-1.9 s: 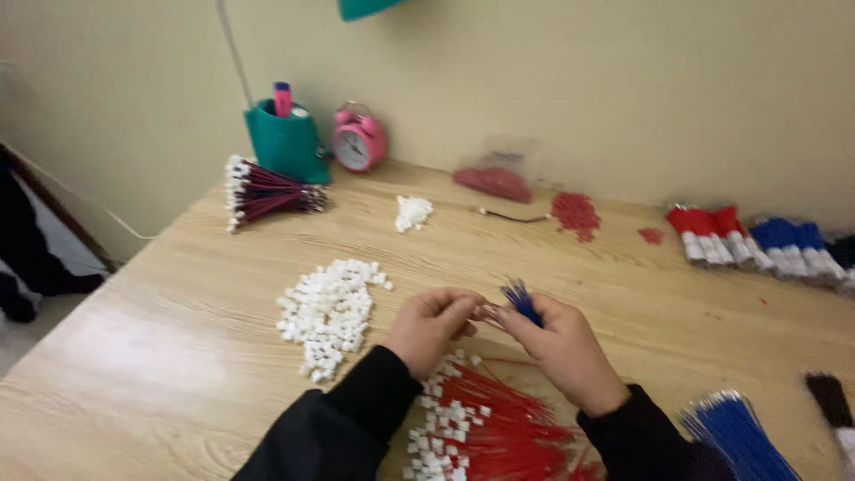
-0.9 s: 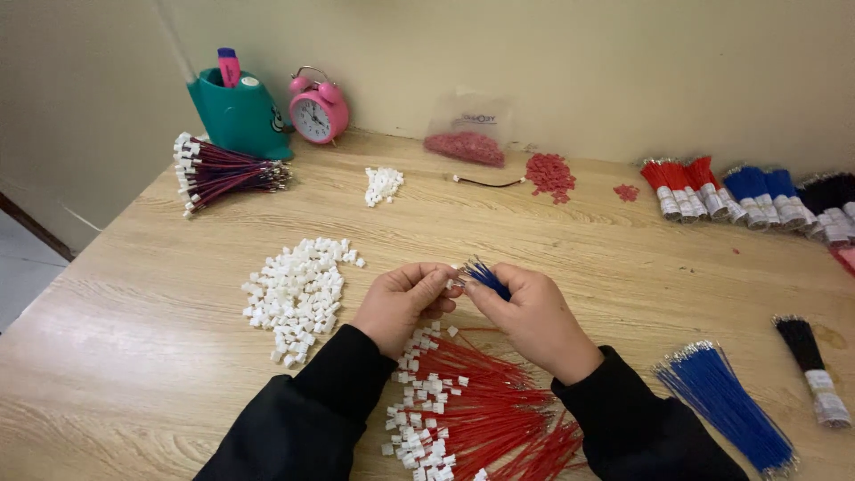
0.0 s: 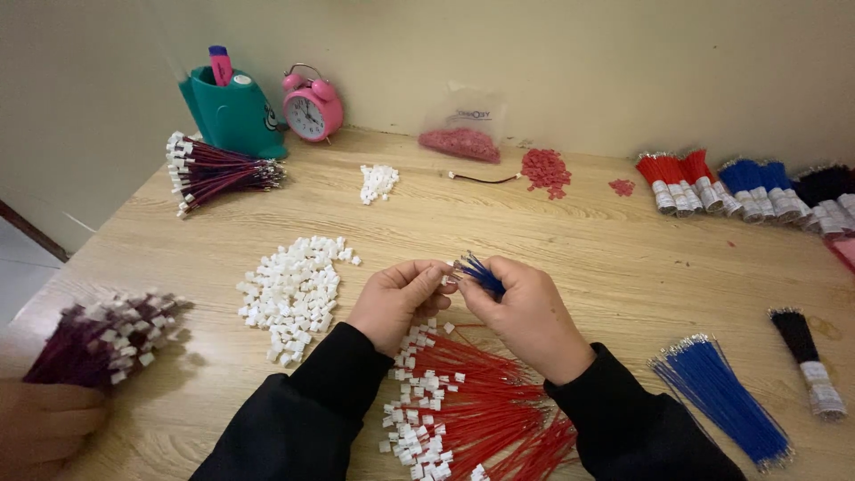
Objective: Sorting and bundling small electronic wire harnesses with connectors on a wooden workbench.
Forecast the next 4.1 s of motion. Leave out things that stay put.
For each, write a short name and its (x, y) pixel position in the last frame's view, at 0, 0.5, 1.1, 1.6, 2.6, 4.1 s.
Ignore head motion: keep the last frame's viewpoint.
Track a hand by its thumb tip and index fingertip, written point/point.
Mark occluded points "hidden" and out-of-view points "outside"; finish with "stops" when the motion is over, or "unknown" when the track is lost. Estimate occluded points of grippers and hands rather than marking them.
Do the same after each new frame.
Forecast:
small bunch of blue wires: (484, 277) (480, 266) (443, 238) (482, 273) stops
right hand: (465, 285)/(472, 291) (456, 273)/(458, 272) (415, 254)/(424, 257) (463, 281)/(468, 282) stops

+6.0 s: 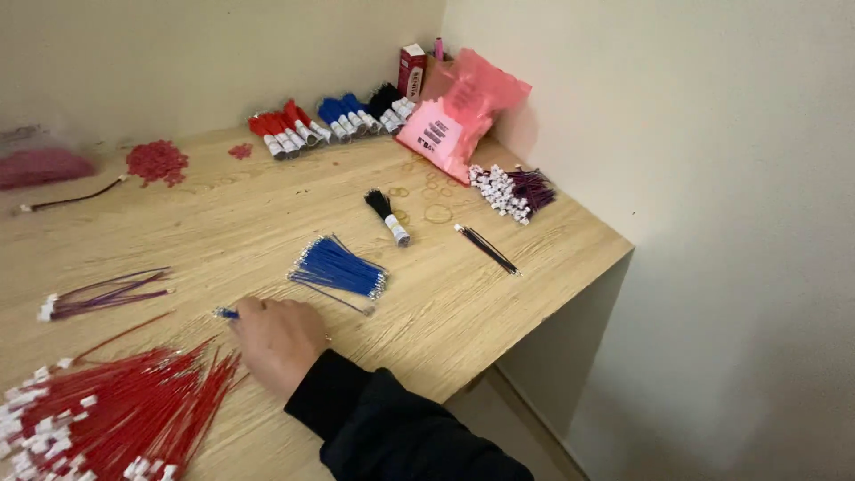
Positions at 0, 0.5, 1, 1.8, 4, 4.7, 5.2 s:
small bunch of blue wires: (235, 315) (228, 321) (225, 336) (287, 327) stops
right hand: (232, 323)/(251, 329) (236, 328)/(247, 319) (225, 341)/(246, 324) (237, 338)/(244, 291) unknown

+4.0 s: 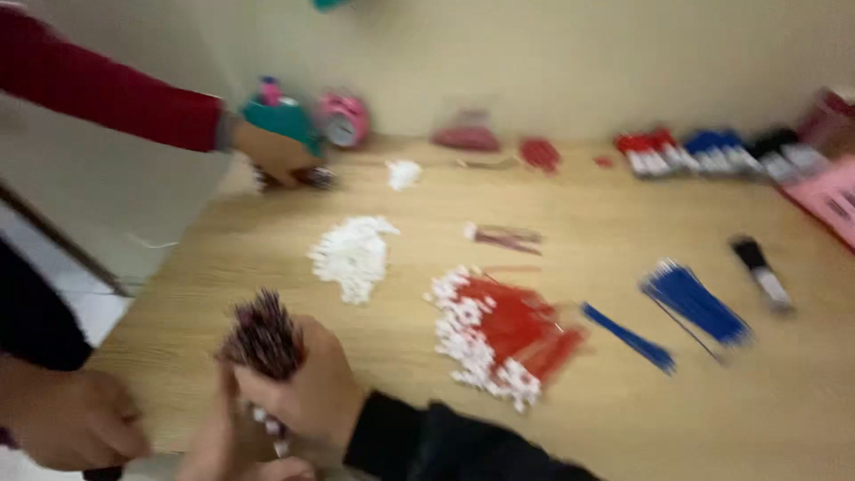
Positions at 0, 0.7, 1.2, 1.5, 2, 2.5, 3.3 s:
large bundle of red-blue harnesses with white connectors: (265, 350) (217, 343) (228, 344) (226, 330) (238, 332) (236, 336) (239, 330)
left hand: (317, 466)/(272, 370) (268, 440)/(257, 382) (221, 310)/(229, 308) (231, 322)/(244, 320) (275, 377)/(216, 301) (281, 379)/(197, 298) (289, 354)/(198, 290)
right hand: (240, 392)/(271, 398) (165, 382)/(209, 344) (201, 381)/(215, 296) (190, 353)/(197, 325) (193, 383)/(229, 281) (186, 376)/(215, 286) (191, 358)/(217, 276)

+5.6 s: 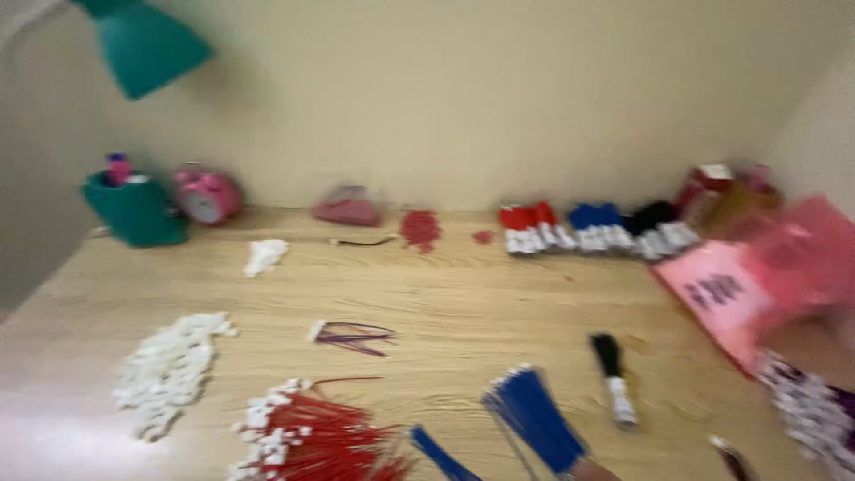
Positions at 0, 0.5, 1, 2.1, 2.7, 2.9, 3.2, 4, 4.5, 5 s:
small bunch of blue wires: (444, 458) (444, 458) (444, 458) (444, 458) (444, 458) (444, 458) (444, 458) (444, 458) (439, 460) (443, 440)
large bundle of red-blue harnesses with white connectors: hidden hidden (281, 340) (179, 251) (173, 247) (166, 247) (123, 273) (126, 257) stops

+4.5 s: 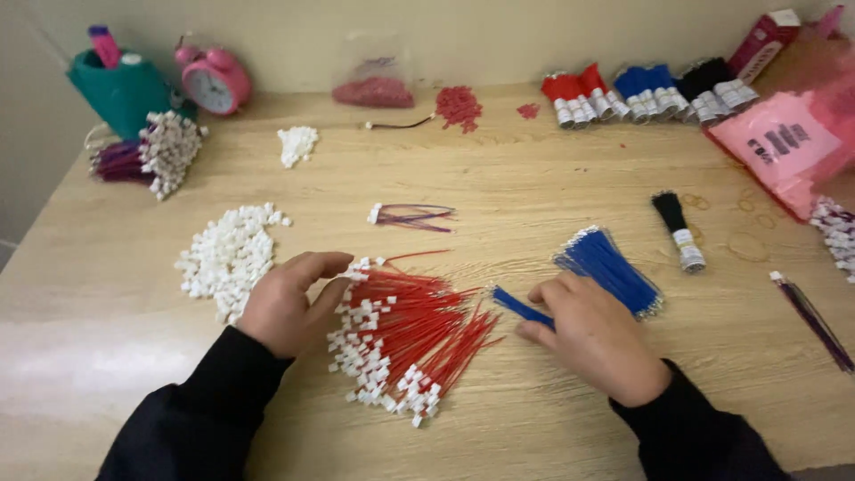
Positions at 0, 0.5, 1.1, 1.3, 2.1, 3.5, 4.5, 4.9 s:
small bunch of blue wires: (529, 313) (518, 302) (555, 267) (539, 257) (486, 264) (418, 212) (399, 222) (402, 196)
few red-blue harnesses with white connectors: (412, 216) (412, 216) (399, 202) (402, 203) (394, 200) stops
left hand: (342, 279)/(346, 259) (382, 257)/(388, 234) (385, 209)/(386, 203) (395, 223)/(396, 204) (474, 279)/(483, 262) (364, 258)/(366, 241) (361, 267)/(361, 262) (352, 258)/(352, 250)
right hand: (520, 330)/(533, 305) (528, 316)/(542, 309) (556, 287)/(564, 296) (543, 275)/(548, 286) (482, 287)/(475, 296) (401, 224)/(401, 223) (384, 236)/(388, 235) (387, 207)/(394, 205)

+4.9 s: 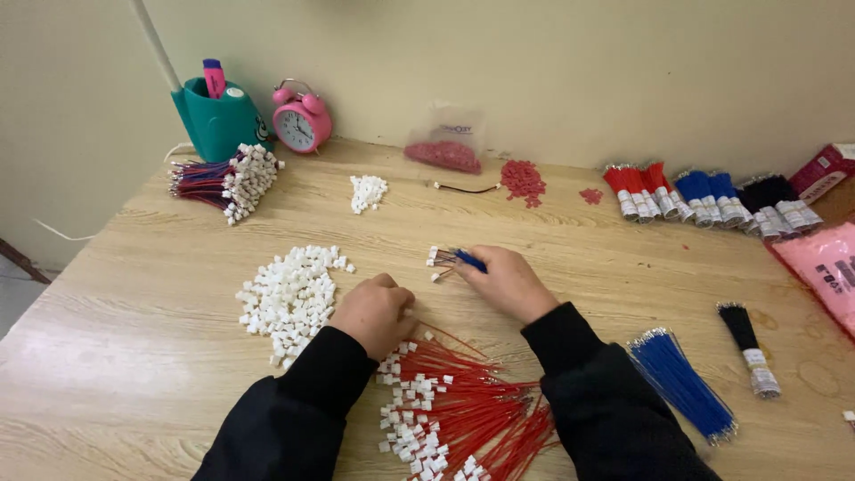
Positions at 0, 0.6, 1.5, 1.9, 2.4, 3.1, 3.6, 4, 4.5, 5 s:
small bunch of blue wires: (472, 262) (488, 280) (470, 290) (479, 290) (474, 291) (473, 291) (471, 291) (474, 287) (473, 287) (469, 295)
red wire with white connector: (440, 275) (444, 280) (440, 284) (445, 296) (447, 299) (449, 297) (446, 297) (445, 295) (447, 293) (447, 301)
left hand: (409, 315)/(409, 306) (433, 298)/(435, 282) (445, 299)/(448, 294) (434, 292)/(441, 286) (436, 296)/(443, 290) (437, 296)/(443, 288) (437, 295)/(443, 286) (435, 291)/(441, 282) (435, 291)/(442, 282) (440, 299)/(444, 291)
right hand: (456, 271)/(461, 270) (471, 288)/(468, 283) (459, 298)/(458, 293) (460, 297)/(460, 296) (462, 300)/(466, 302) (463, 300)/(469, 304) (464, 298)/(471, 301) (464, 295)/(469, 297) (463, 297)/(469, 299) (457, 300)/(463, 304)

